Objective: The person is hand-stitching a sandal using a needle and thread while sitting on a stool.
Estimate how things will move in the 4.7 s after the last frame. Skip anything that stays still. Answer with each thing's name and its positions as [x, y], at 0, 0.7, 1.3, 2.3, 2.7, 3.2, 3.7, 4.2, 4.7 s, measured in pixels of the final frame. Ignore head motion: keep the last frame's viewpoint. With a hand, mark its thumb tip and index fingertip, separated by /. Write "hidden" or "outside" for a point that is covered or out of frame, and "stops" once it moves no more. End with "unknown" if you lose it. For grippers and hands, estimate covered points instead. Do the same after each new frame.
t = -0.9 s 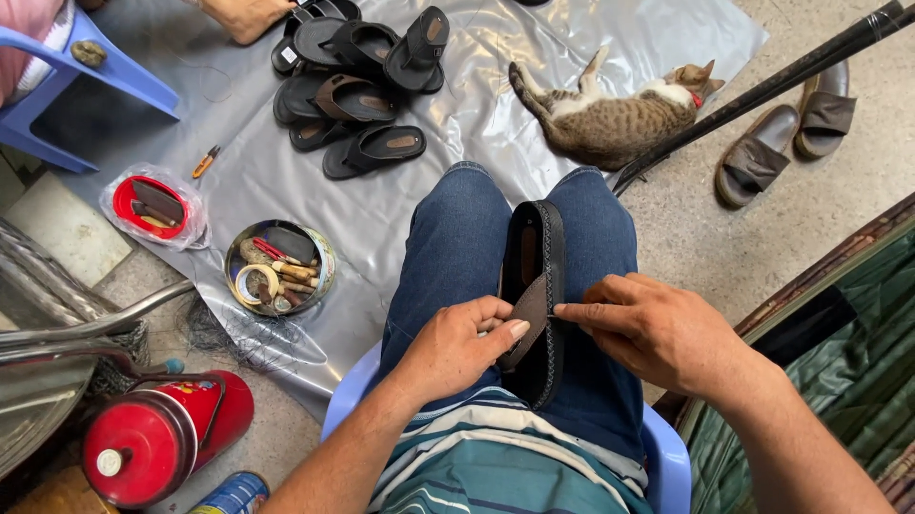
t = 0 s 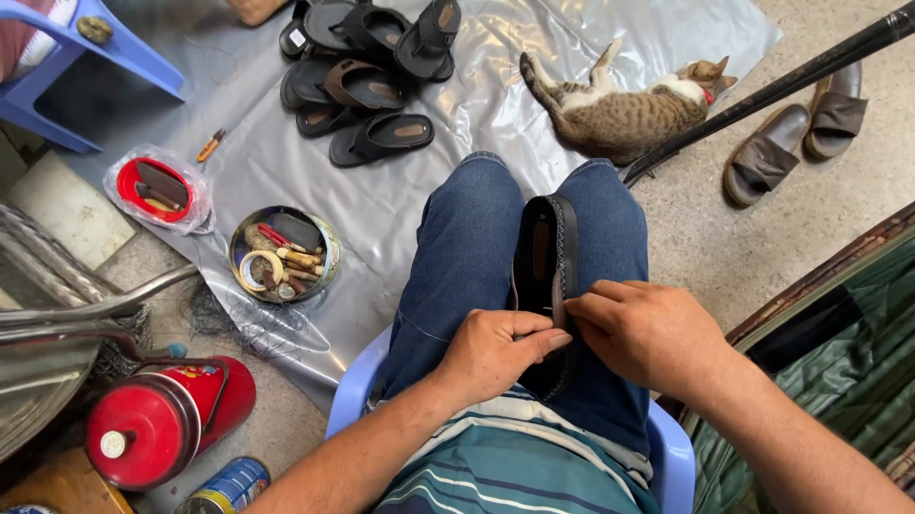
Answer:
wooden-handled stitching awl: [555, 308] hidden hidden hidden hidden [642, 310] [655, 304] [605, 317] [881, 308]
thin stitching thread: hidden [487, 336] [523, 307] [608, 315] [615, 313] [586, 314] [594, 313] [581, 318] [587, 325]
left hand: [564, 335]/[562, 328] [455, 350]/[461, 346] [513, 299]/[523, 288] [572, 320]/[584, 290] [583, 318]/[583, 303] [568, 305]/[573, 297] [565, 299]/[573, 292] [553, 325]/[560, 328] [531, 317]/[549, 284]
right hand: [585, 321]/[576, 317] [578, 329]/[566, 311] [591, 333]/[576, 315] [657, 340]/[617, 289] [665, 315]/[626, 270] [603, 315]/[594, 291] [625, 293]/[614, 293] [589, 326]/[590, 311] outside

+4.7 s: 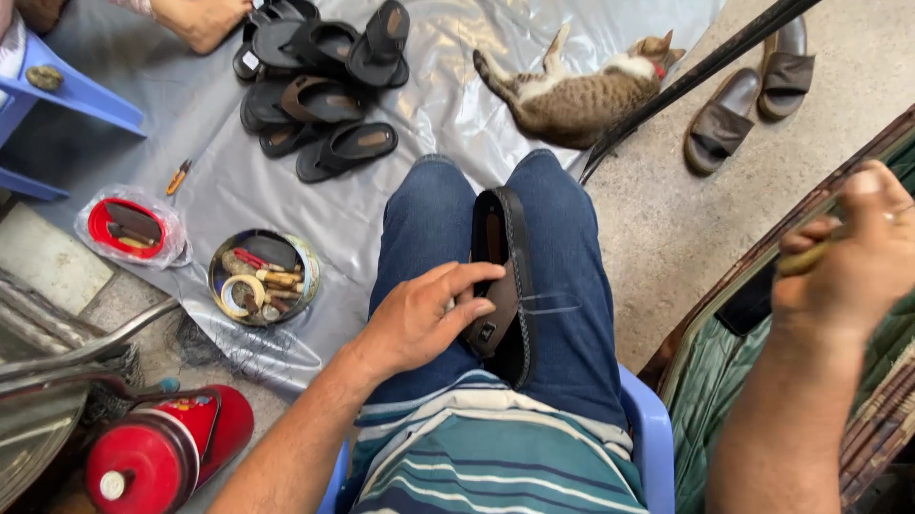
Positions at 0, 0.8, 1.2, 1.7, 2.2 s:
black sandal with brown strap and stitched edge: [502, 287] [502, 287] [504, 286] [508, 286] [524, 286]
wooden-handled stitching awl: [812, 257] [583, 285] [587, 292] [586, 294] [638, 248]
thin stitching thread: [550, 307] [531, 286] [533, 292] [537, 285] hidden
left hand: [484, 305]/[499, 272] [366, 213]/[397, 229] [478, 284]/[501, 259] [493, 286]/[514, 273] [515, 340]/[539, 315]
right hand: [860, 184]/[869, 176] [545, 277]/[543, 279] [551, 286]/[549, 283] [550, 277]/[544, 271] [597, 239]/[612, 199]

